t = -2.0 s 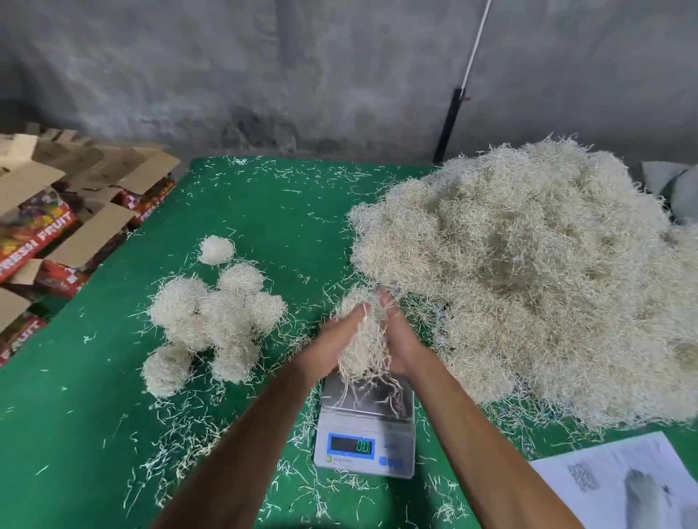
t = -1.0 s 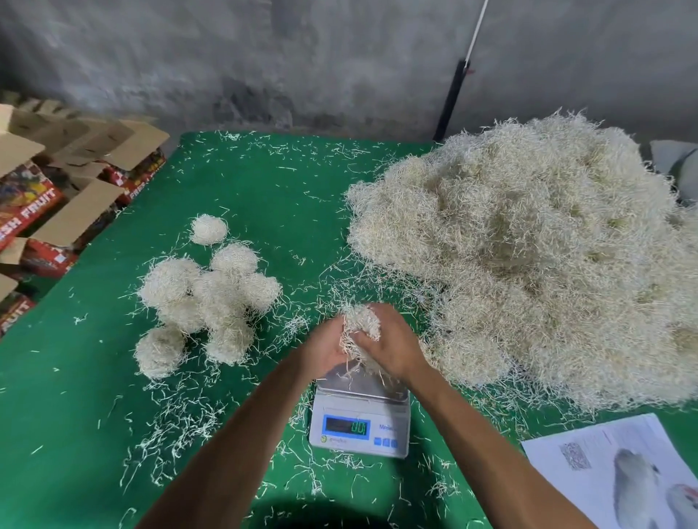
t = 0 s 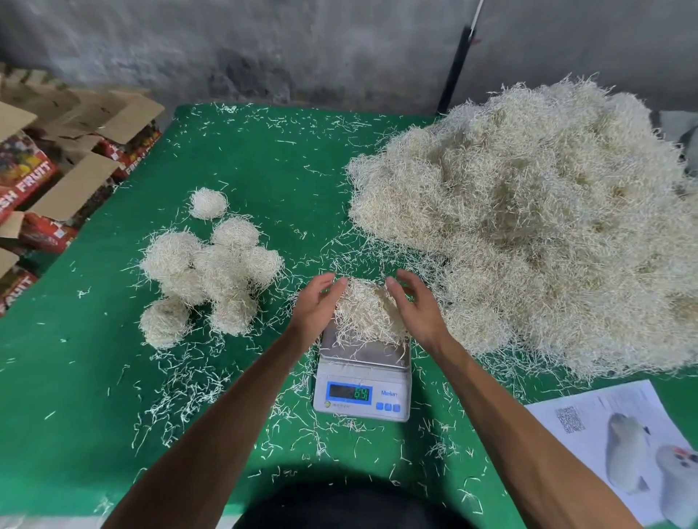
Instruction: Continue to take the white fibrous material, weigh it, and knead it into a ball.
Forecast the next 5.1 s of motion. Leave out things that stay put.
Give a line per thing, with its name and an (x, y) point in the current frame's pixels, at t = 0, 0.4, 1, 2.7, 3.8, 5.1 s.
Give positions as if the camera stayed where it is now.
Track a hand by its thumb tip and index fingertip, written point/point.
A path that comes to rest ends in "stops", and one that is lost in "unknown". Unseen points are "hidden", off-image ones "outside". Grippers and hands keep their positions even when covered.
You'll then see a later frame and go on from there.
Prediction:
white fiber ball: (365, 313) (365, 313) (368, 298) (209, 265) (198, 223) (198, 223)
left hand: (346, 283)/(337, 276) (349, 280)/(340, 277) (356, 281)/(360, 290) (179, 238)/(209, 248) (350, 254)/(361, 250) (406, 252)/(410, 264)
right hand: (388, 278)/(396, 270) (387, 278)/(396, 270) (361, 268)/(381, 266) (189, 264)/(182, 249) (380, 239)/(384, 229) (400, 272)/(411, 250)

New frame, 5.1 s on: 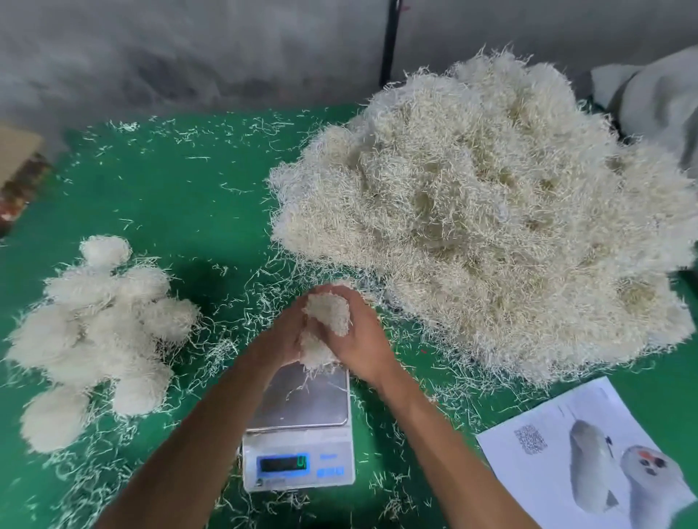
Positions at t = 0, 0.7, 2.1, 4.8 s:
white fiber ball: (324, 325) (265, 348) (276, 394) (273, 378)
left hand: (319, 293)/(330, 303) (235, 333)/(241, 322) (238, 377)/(242, 379) (262, 352)/(278, 353)
right hand: (311, 324)/(324, 291) (247, 323)/(282, 307) (290, 370)/(317, 340) (275, 380)/(291, 356)

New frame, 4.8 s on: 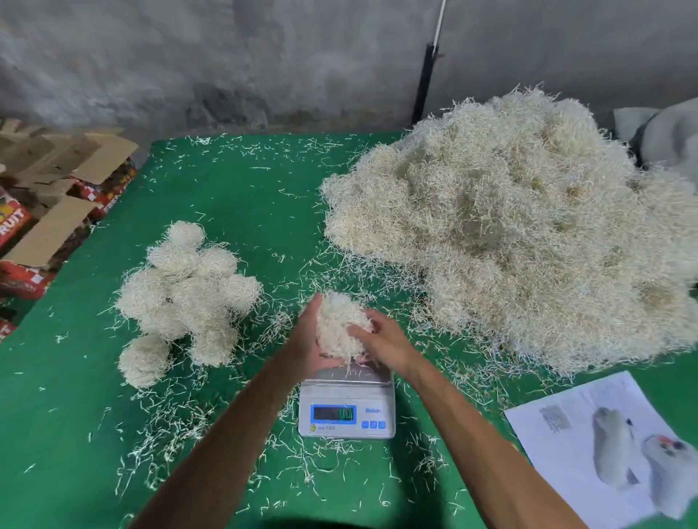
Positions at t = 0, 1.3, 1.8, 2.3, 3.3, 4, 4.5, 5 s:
white fiber ball: (340, 326) (345, 341) (345, 341) (283, 341) (237, 295) (209, 309) (183, 279) (215, 266)
left hand: (336, 301)/(342, 311) (315, 326)/(307, 348) (307, 320)/(300, 348) (279, 318)/(274, 311) (220, 298)/(222, 290) (193, 299)/(209, 288) (135, 262)/(163, 280) (250, 233)/(280, 243)
right hand: (343, 326)/(351, 316) (395, 312)/(387, 329) (377, 309)/(377, 322) (285, 359)/(282, 319) (202, 278)/(205, 261) (167, 295)/(153, 278) (190, 275)/(201, 251) (307, 260)/(320, 235)

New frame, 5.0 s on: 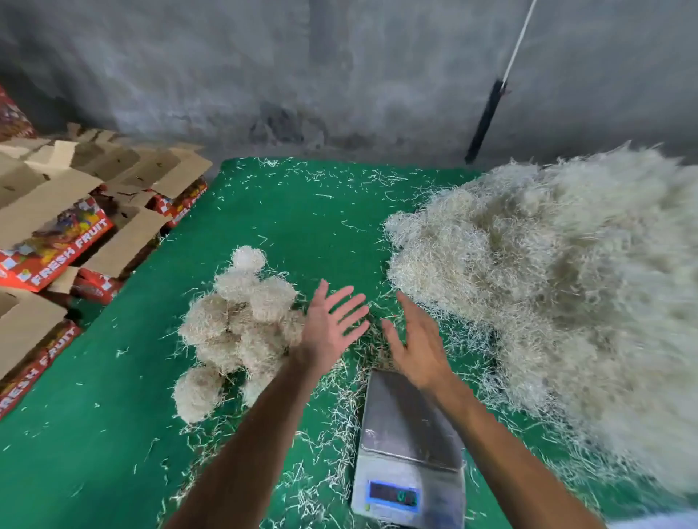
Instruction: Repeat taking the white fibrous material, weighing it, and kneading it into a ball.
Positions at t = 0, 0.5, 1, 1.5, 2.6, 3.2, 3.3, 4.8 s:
white fiber ball: hidden hidden hidden (528, 261) (418, 416) (412, 417) (412, 417) (353, 417)
left hand: (327, 283)/(353, 293) (501, 319)/(496, 325) (584, 259)/(574, 254) (517, 242)/(554, 271) (377, 371)/(372, 393) (377, 397)/(373, 410) (374, 403)/(371, 414) (348, 384)/(361, 402)
right hand: (385, 320)/(398, 292) (519, 362)/(539, 339) (587, 286)/(603, 250) (526, 268)/(527, 238) (463, 379)/(467, 370) (455, 400)/(457, 400) (448, 402)/(456, 398) (341, 432)/(341, 405)

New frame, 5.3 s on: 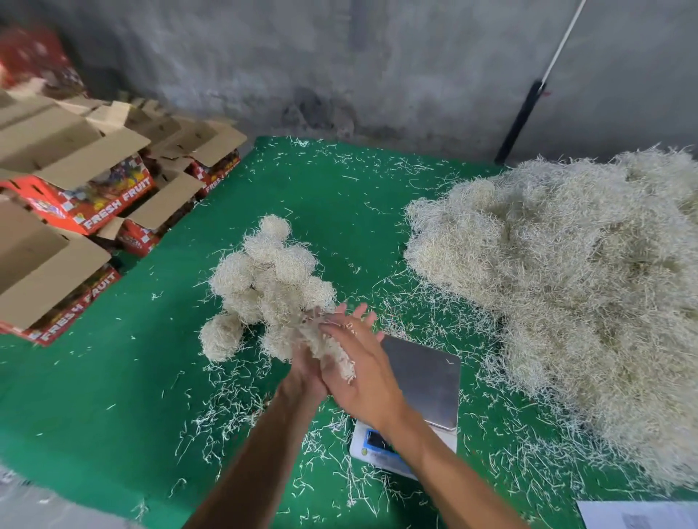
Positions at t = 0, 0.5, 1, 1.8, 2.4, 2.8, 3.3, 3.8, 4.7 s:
white fiber ball: (330, 347) (329, 326) (309, 293) (262, 268) stops
white fiber ball: hidden hidden hidden hidden hidden hidden outside (453, 296) (412, 376)
left hand: (335, 334)/(357, 339) (350, 356)/(352, 333) (237, 302)/(280, 307) (418, 286)/(422, 289) (676, 254)/(658, 231) (593, 225)/(614, 195) (643, 198)/(616, 188) (439, 296)/(421, 282) (372, 369)/(369, 356)
right hand: (323, 353)/(322, 324) (306, 319)/(306, 296) (293, 293)/(302, 284) (444, 272)/(442, 266) (667, 263)/outside (626, 238)/(651, 210) outside (488, 275)/(475, 272) (451, 371)/(449, 373)

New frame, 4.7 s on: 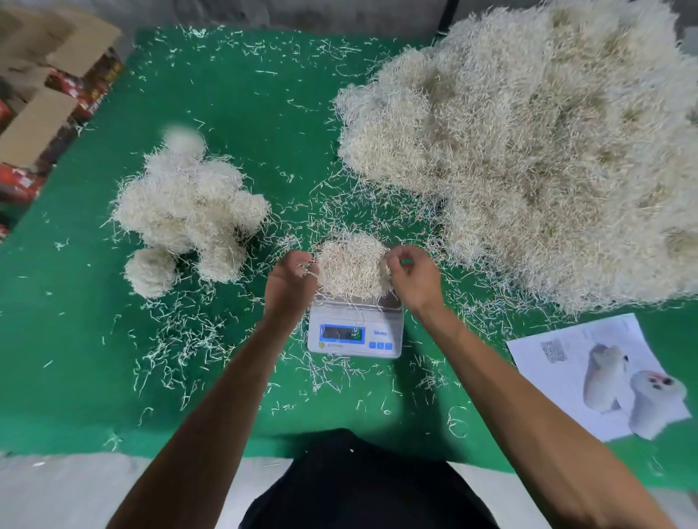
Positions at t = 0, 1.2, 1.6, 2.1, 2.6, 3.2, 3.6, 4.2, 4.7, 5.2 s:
white fiber ball: (352, 267) (285, 281) (265, 242) (267, 245) (241, 261) (157, 239) (172, 249) hidden hidden hidden
left hand: (312, 269)/(308, 258) (283, 262)/(300, 262) (283, 250)/(281, 249) unknown
right hand: (390, 255)/(388, 258) (286, 280)/(293, 252) (271, 237)/(262, 222) (246, 241)/(236, 221) (225, 248)/(219, 241) (193, 257)/(203, 242) (308, 214)/(315, 200) (580, 144)/(594, 129) (572, 139)/(608, 98) (587, 48)/(628, 0)

